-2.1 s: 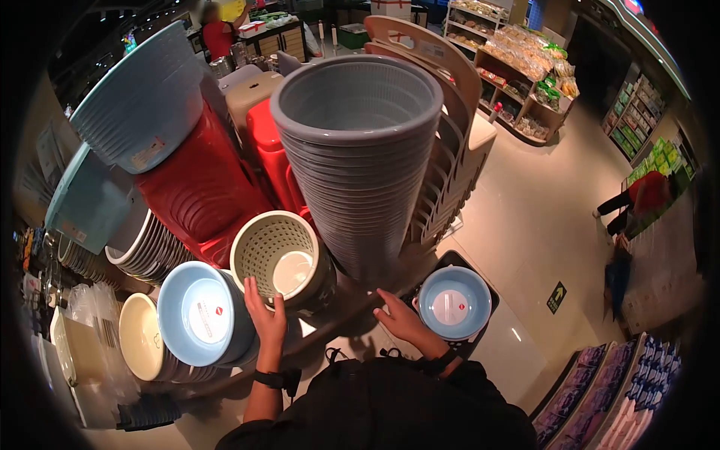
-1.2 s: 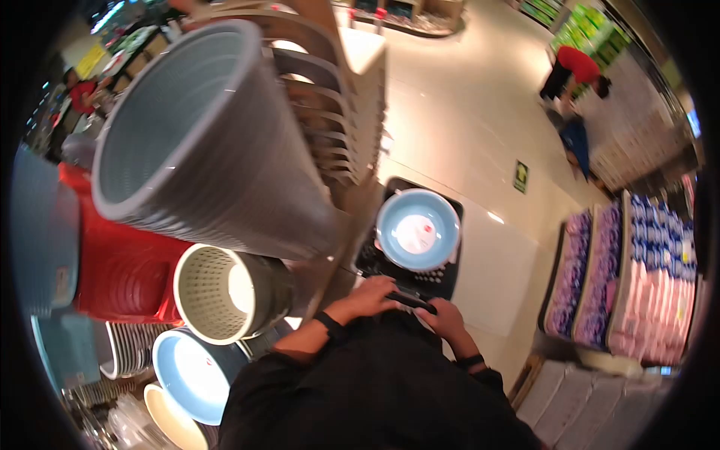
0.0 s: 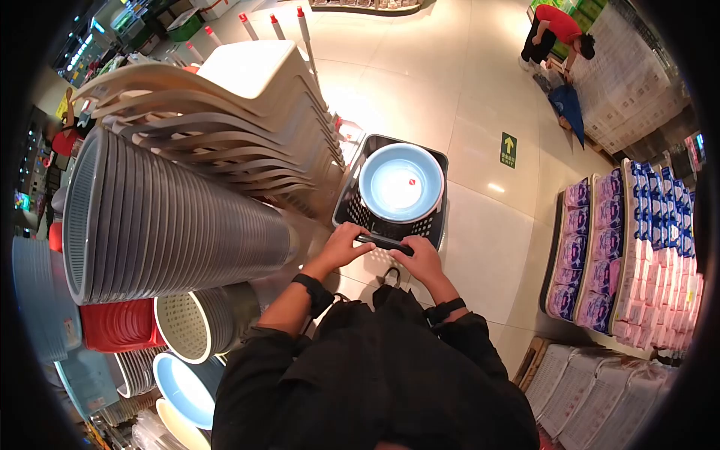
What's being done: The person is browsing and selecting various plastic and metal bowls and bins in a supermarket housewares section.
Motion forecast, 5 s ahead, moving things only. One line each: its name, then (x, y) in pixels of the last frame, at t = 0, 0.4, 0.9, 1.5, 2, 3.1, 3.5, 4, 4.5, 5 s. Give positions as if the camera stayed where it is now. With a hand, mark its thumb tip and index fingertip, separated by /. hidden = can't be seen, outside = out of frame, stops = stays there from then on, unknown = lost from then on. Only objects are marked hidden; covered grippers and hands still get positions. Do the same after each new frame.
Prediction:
black shopping basket cart with blue basin: (394, 196) (404, 176) (406, 142) (425, 112) (427, 95) (412, 56) (413, 44) (405, 33) (387, 26) (377, 20)
left hand: (373, 245)/(366, 232) (378, 227)/(371, 215) (392, 192)/(384, 183) (405, 155)/(397, 150) (409, 135)/(401, 130) (414, 87)/(403, 87) (415, 76)/(405, 77) (412, 60)/(402, 63) (409, 46)/(399, 52) (398, 37)/(389, 43)
right hand: (393, 250)/(404, 242) (411, 236)/(417, 227) (429, 200)/(431, 194) (439, 163)/(441, 155) unknown

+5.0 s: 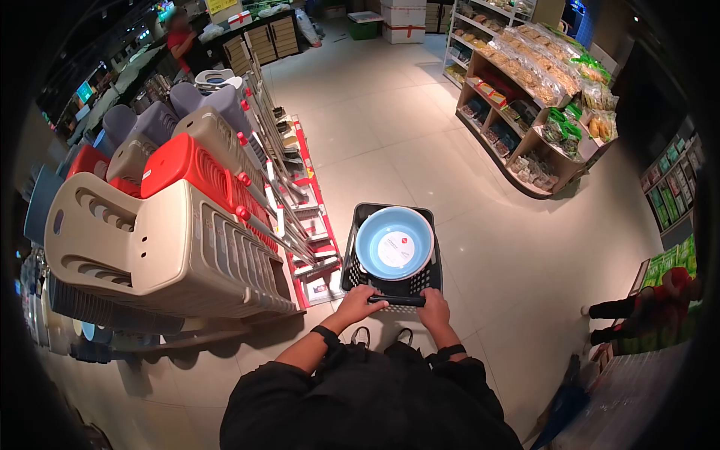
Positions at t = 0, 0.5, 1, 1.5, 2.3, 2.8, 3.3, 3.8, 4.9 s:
black shopping basket cart with blue basin: (393, 255) (393, 240) (387, 219) (380, 197) (375, 171) (369, 160) (361, 145) (356, 139) (345, 135)
left hand: (385, 303)/(377, 293) (390, 279)/(374, 267) (396, 251)/(381, 244) (394, 219)/(379, 216) (388, 180)/(372, 177) (383, 163)/(368, 163) (378, 143)/(364, 144) (373, 132)/(360, 135) (242, 219)/(229, 234)
right hand: (421, 303)/(424, 292) (425, 276)/(426, 269) (427, 244)/(427, 237) (421, 216)/(423, 209) (413, 176)/(413, 170) (406, 160)/(404, 154) (399, 141)/(398, 136) (393, 132)/(393, 127) (281, 210)/(273, 208)

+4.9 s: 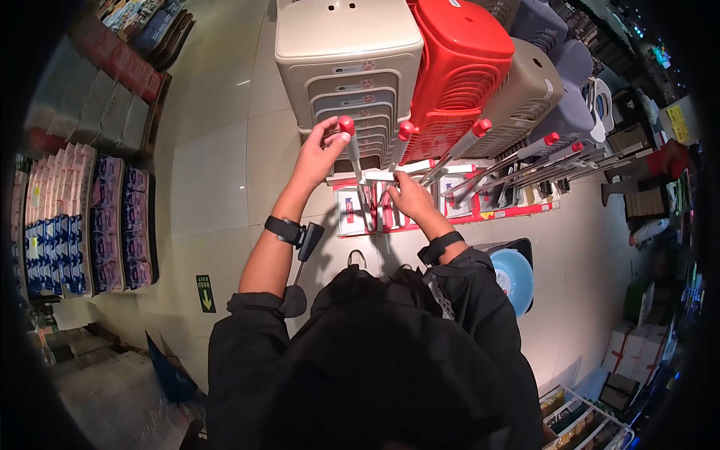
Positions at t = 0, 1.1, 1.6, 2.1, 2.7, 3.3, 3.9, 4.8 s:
black shopping basket cart with blue basin: (502, 278) (502, 278) (502, 278) (500, 287) (511, 284) (535, 272) (546, 270) (556, 253)
left hand: (347, 133)/(338, 115) (416, 138)/(404, 124) (397, 168)/(378, 139) (479, 283)/(484, 260) (511, 301)/(509, 279) (547, 284)/(543, 265) (562, 276)/(558, 261) (463, 146)/(448, 129)
right hand: (389, 184)/(398, 172) (427, 167)/(431, 156) (462, 212)/(469, 199) (486, 326)/(496, 324) (507, 318)/(509, 318) (545, 299)/(545, 299) (556, 293)/(555, 291) (503, 175)/(503, 155)

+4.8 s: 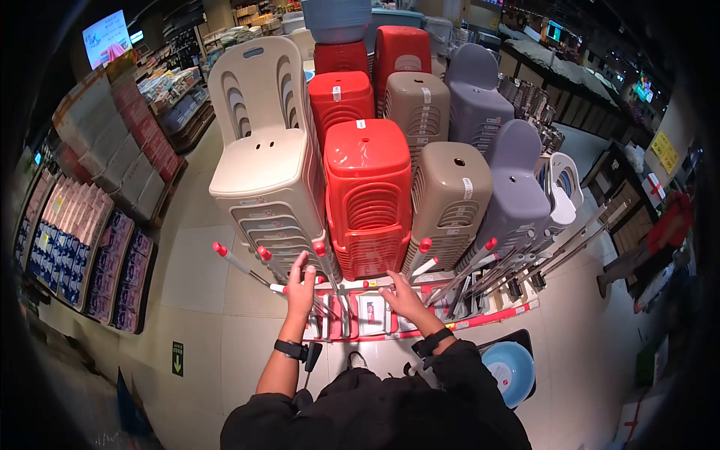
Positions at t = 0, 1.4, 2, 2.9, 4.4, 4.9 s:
black shopping basket cart with blue basin: (503, 369) (503, 369) (503, 369) (503, 369) (519, 372) (543, 359)
left hand: (311, 264)/(305, 250) (369, 245)/(353, 221) (425, 258)/(413, 253) (424, 261)/(413, 255) (506, 385)/(509, 364) (487, 356)/(477, 341)
right hand: (381, 288)/(389, 269) (407, 288)/(408, 285) (430, 262)/(435, 253) (430, 262)/(433, 254) (507, 401)/(508, 408) (541, 384)/(539, 390)

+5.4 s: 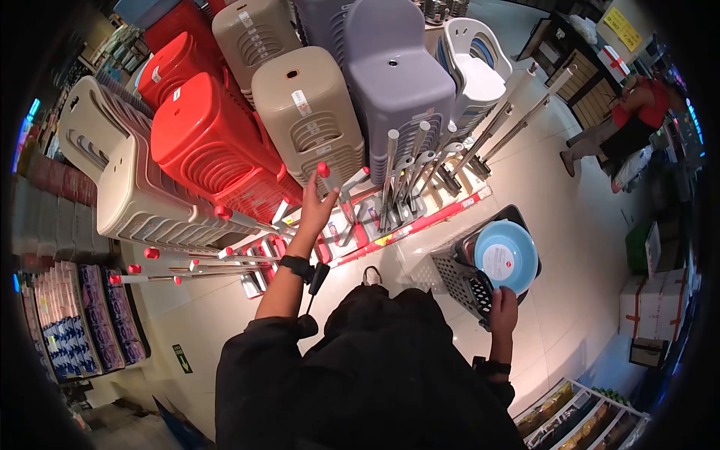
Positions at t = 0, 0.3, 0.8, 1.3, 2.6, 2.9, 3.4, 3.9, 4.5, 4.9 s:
black shopping basket cart with blue basin: (494, 262) (513, 241) stops
left hand: (335, 187)/(317, 172) (334, 177)/(324, 171) (334, 180)/(323, 178) (336, 182)/(324, 179) (396, 145)/(387, 142) (403, 141)/(390, 133) (431, 129)/(420, 120) (440, 124)/(429, 112) (457, 131)/(447, 128) (458, 134)/(449, 131)
right hand: (494, 289)/(496, 288) (402, 194)/(408, 184) (358, 174)/(361, 175) (359, 174)/(363, 174) (403, 160)/(401, 168) (413, 165)/(412, 173) (426, 155)/(425, 159) (429, 158)/(428, 165) (450, 144)/(445, 150) (456, 145)/(449, 151)

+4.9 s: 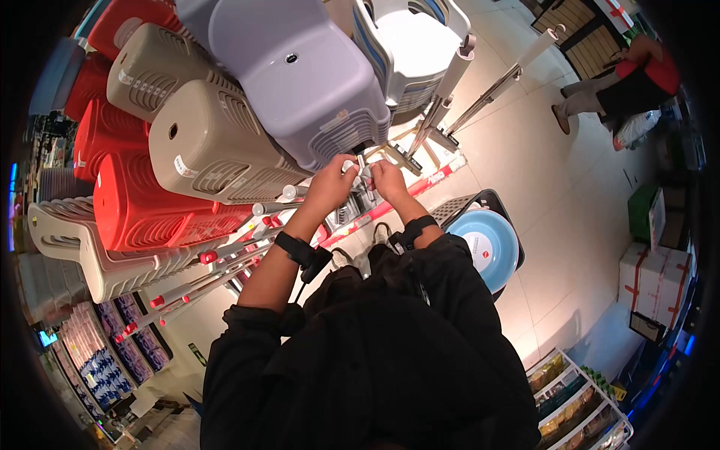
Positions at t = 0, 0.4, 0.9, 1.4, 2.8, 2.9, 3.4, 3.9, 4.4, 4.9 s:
black shopping basket cart with blue basin: (479, 244) (479, 244) (466, 258) (465, 267) (519, 227) (522, 223) (537, 207) (552, 202) (562, 202) (562, 179)
left hand: (358, 165)/(350, 157) (355, 165)/(347, 155) (354, 236)/(354, 215) (421, 333)/(437, 313) (511, 275)/(505, 244) (516, 271)/(510, 241) (535, 250)/(529, 222) (549, 232)/(537, 206) (444, 168)/(425, 155) (447, 110)/(423, 93)
right hand: (374, 160)/(368, 167) (368, 160)/(364, 165) (430, 255)/(435, 246) (445, 347)/(461, 342) (522, 294)/(529, 289) (526, 290)/(533, 284) (545, 272)/(551, 268) (552, 258)/(559, 250) (534, 204)/(534, 187) (465, 136)/(465, 115)

